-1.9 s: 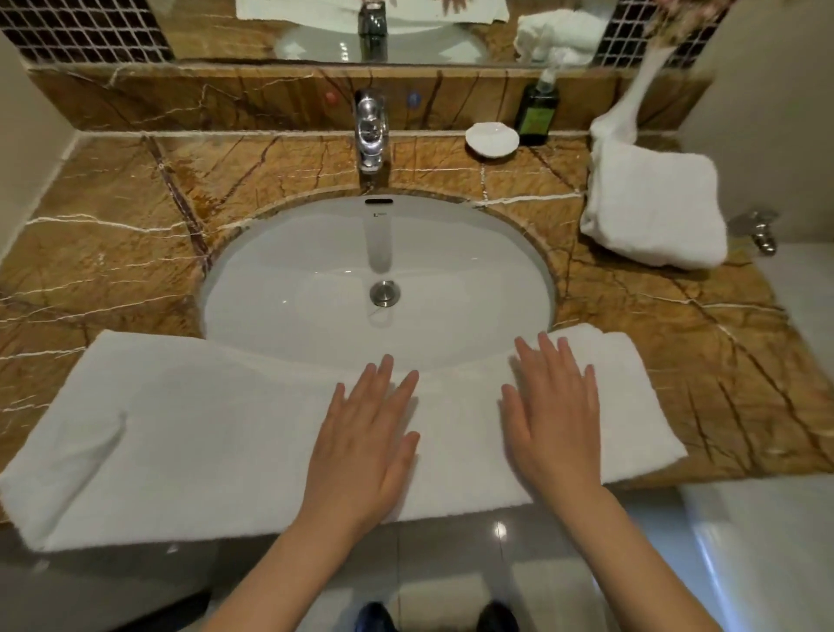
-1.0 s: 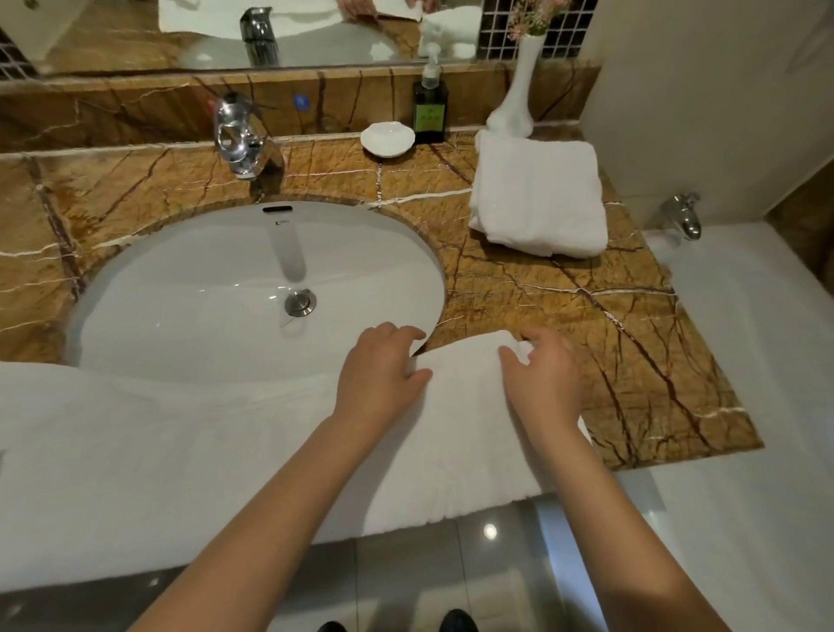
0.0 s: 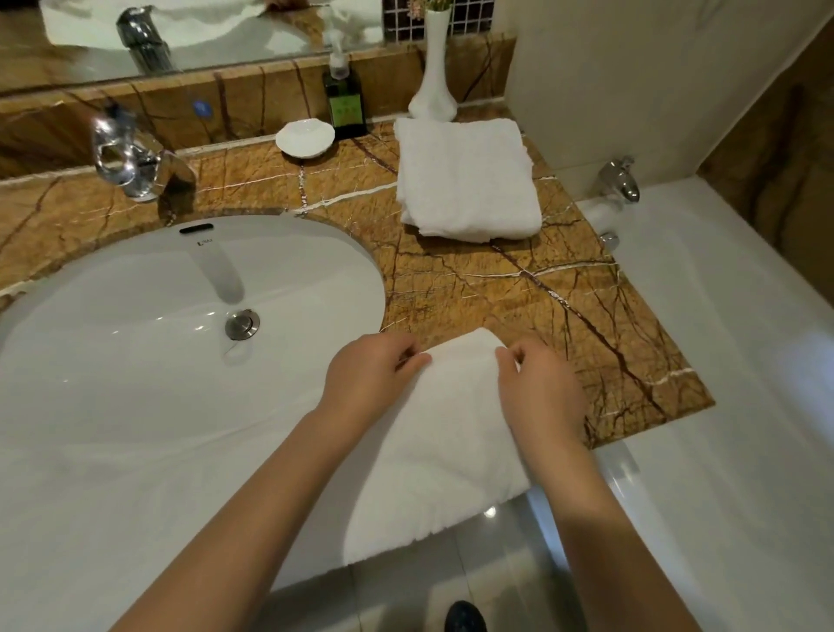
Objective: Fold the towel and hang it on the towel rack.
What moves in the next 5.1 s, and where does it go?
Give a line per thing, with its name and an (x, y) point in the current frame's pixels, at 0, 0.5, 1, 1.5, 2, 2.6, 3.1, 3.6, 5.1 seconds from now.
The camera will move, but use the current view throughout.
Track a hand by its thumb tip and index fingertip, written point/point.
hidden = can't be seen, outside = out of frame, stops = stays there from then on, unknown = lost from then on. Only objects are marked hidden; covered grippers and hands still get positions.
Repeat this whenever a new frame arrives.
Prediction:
long white hand towel: (215, 508) (209, 509) (208, 513) (206, 526) (202, 529) (228, 518) (276, 490) (318, 477) (267, 494)
left hand: (426, 349)/(414, 361) (422, 364)/(414, 359) (381, 379)/(368, 385) (335, 448)/(328, 413) (343, 446)/(330, 439) (324, 402)/(278, 423) (403, 434)/(403, 378) (335, 505)/(329, 441) (73, 507)/(91, 466)
right hand: (504, 343)/(509, 362) (510, 351)/(522, 348) (448, 404)/(457, 352) (449, 404)/(459, 348) (450, 402)/(459, 348) (460, 383)/(474, 332) (462, 358)/(472, 316) (392, 425)/(399, 366) (288, 438)/(292, 432)

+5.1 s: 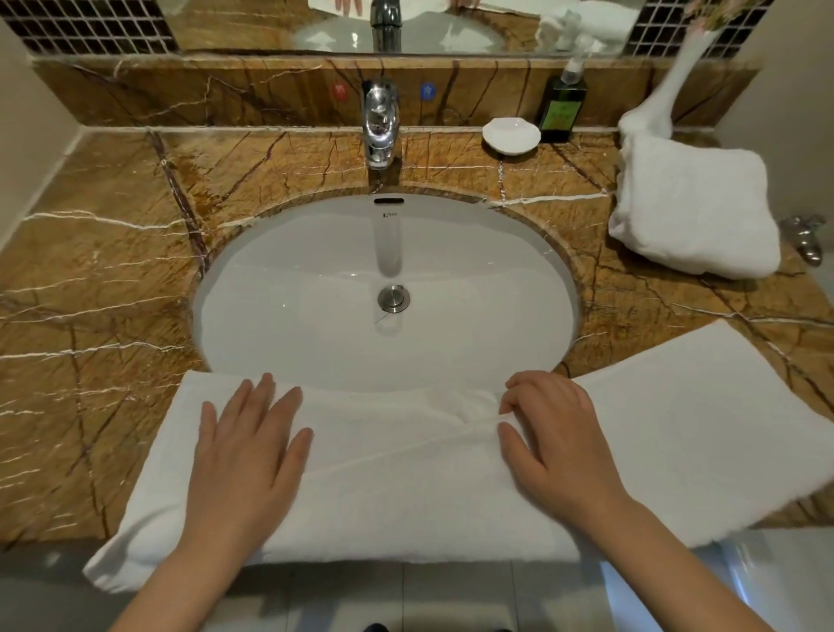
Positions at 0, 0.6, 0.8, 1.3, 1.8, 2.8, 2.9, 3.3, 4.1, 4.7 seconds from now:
long white hand towel: (476, 469) (478, 471) (480, 467) (479, 465) (468, 473) (386, 495) (376, 497) (386, 502) (417, 486) (412, 484)
left hand: (305, 428)/(305, 395) (360, 409)/(331, 419) (359, 401)/(324, 425) (351, 396)/(296, 417) (229, 411)/(239, 430) (122, 467)/(169, 450) (114, 474)/(160, 457) (129, 464)/(149, 464) (91, 527)/(91, 542) (92, 483)/(101, 458)
right hand: (507, 421)/(506, 415) (510, 388)/(514, 395) (512, 383)/(515, 392) (387, 565)/(374, 491) (351, 490)/(347, 478) (202, 448)/(181, 446) (195, 441)/(189, 431) (161, 420)/(175, 416) (194, 371)/(208, 368) (165, 372)/(184, 368)

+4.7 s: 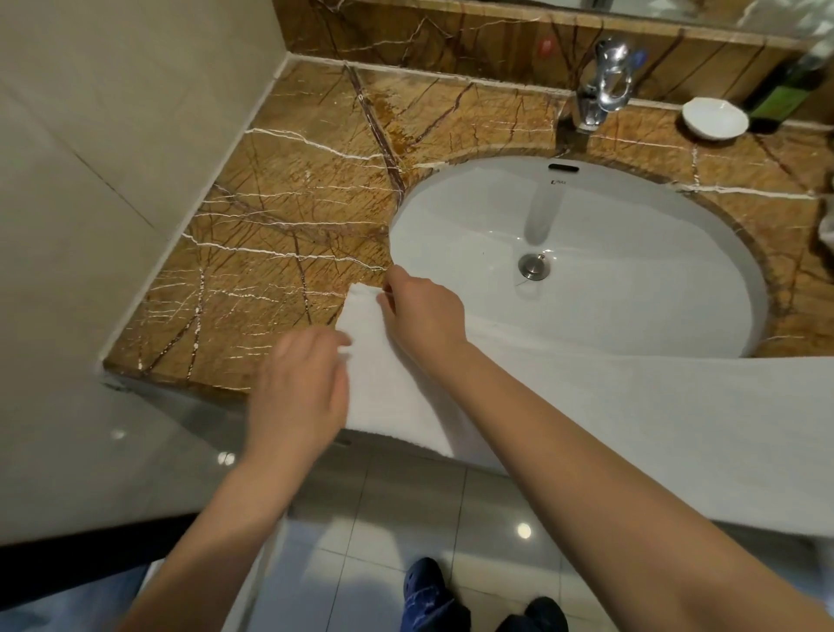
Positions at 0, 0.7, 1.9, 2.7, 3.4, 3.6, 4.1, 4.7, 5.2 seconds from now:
long white hand towel: (619, 430) (615, 421) (583, 411) (562, 399) (563, 395) (562, 393) (558, 399) (579, 412) (604, 428)
left hand: (337, 365)/(344, 347) (372, 368)/(369, 321) (403, 304)/(391, 304) (379, 296)/(348, 306) (364, 290)/(347, 288) (444, 304)/(445, 282) (488, 372)/(484, 328) (502, 386)/(499, 338) (582, 354)/(578, 355)
right hand: (385, 287)/(394, 288) (463, 329)/(476, 338) (504, 320)/(499, 325) (545, 326)/(561, 336) (586, 331)/(594, 331) (581, 332)/(573, 320) (558, 374)/(557, 346) (691, 422)/(709, 377) (709, 363)/(697, 361)

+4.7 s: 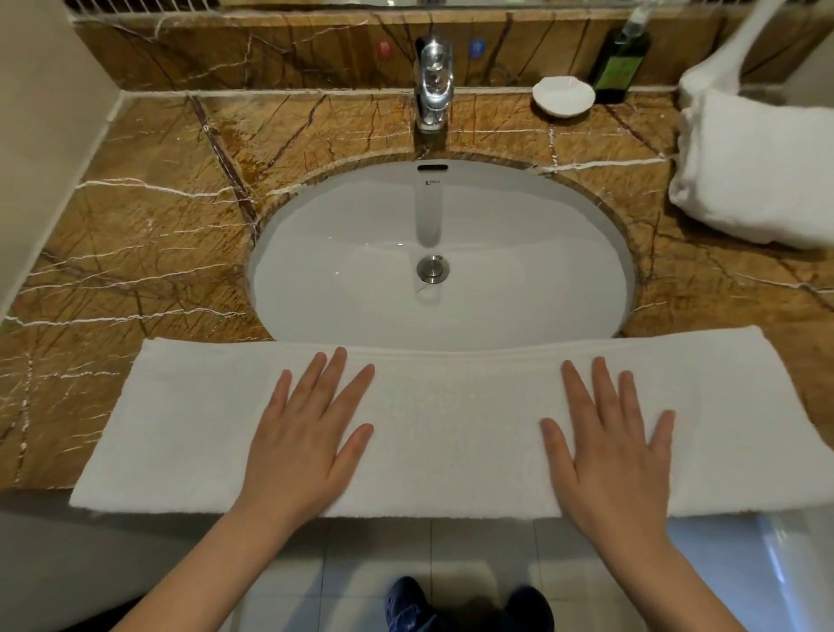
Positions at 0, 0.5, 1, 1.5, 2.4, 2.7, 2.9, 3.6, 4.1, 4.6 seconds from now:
long white hand towel: (450, 430) (484, 438) (488, 435) (483, 428) (494, 429) (507, 437) (507, 436) (593, 425) (600, 425) (609, 423)
left hand: (365, 420)/(364, 366) (450, 366)/(450, 366) (454, 339)/(441, 360) (454, 334)/(425, 358) (484, 417)/(476, 368) (491, 440)/(482, 384) (546, 450)/(538, 391) (634, 373)/(647, 357) (625, 346)/(613, 335) (637, 350)/(635, 337)
right hand: (555, 418)/(574, 364) (573, 350)/(564, 349) (549, 340)/(554, 349) (537, 330)/(549, 335) (553, 396)/(548, 352) (585, 415)/(575, 359) (660, 371)/(650, 329) (697, 333)/(679, 329) (656, 338)/(668, 337) (665, 329)/(668, 335)

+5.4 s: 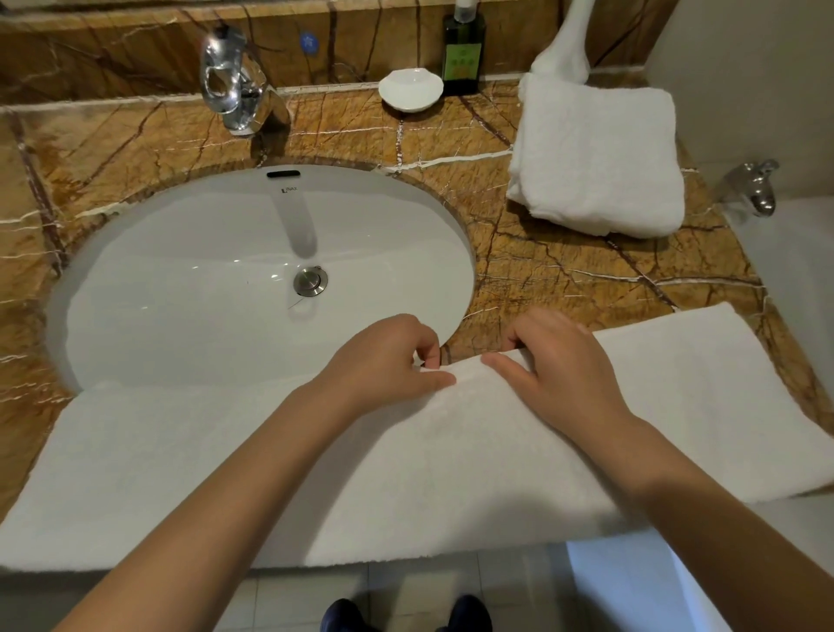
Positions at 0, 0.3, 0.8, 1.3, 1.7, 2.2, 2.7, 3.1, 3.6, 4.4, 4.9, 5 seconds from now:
long white hand towel: (417, 456) (416, 453) (425, 447) (443, 457) (400, 468) (312, 478) (278, 488) (275, 482) (278, 474) (266, 476) (283, 474) (276, 476)
left hand: (454, 375)/(430, 372) (446, 348)/(423, 345) (438, 348)/(405, 350) (348, 487)/(339, 425) (279, 504)/(278, 441) (112, 446)/(136, 405) (115, 445)/(111, 425) (115, 409)/(92, 412) (94, 391)/(76, 386) (91, 460)/(100, 396) (70, 460)/(70, 401) (157, 475)/(163, 408)
right hand: (484, 352)/(508, 356) (494, 357)/(505, 355) (506, 408)/(523, 335) (530, 405)/(537, 337) (304, 387)/(302, 380) (198, 408)/(214, 404) (190, 442)/(220, 424) (194, 406)/(219, 401) (235, 377)/(230, 368) (369, 438)/(391, 376) (468, 419)/(509, 360) (365, 453)/(399, 378)

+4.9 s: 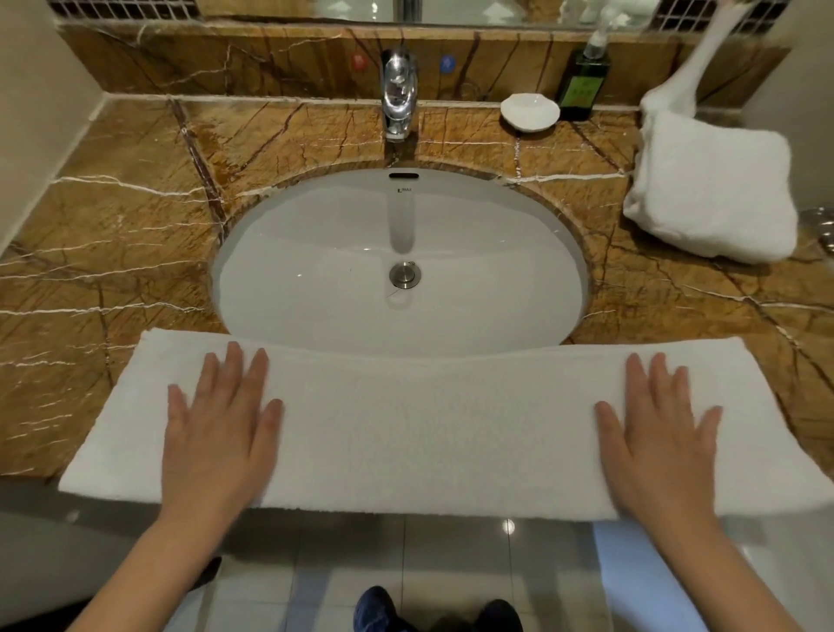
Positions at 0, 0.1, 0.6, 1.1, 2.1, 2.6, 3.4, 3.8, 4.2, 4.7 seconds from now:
long white hand towel: (443, 430) (440, 430) (437, 432) (425, 429) (426, 425) (439, 393) (365, 283) hidden hidden hidden
left hand: (273, 396)/(257, 349) (344, 416)/(337, 364) (406, 423)/(395, 377) (369, 408)/(343, 365) (402, 474)/(417, 486) (373, 454)/(354, 456) unknown
right hand: (609, 400)/(636, 355) (524, 418)/(543, 359) (430, 431)/(438, 377) (430, 409)/(438, 363) (407, 373)/(422, 341) (387, 311)/(416, 296) outside/(248, 71) unknown

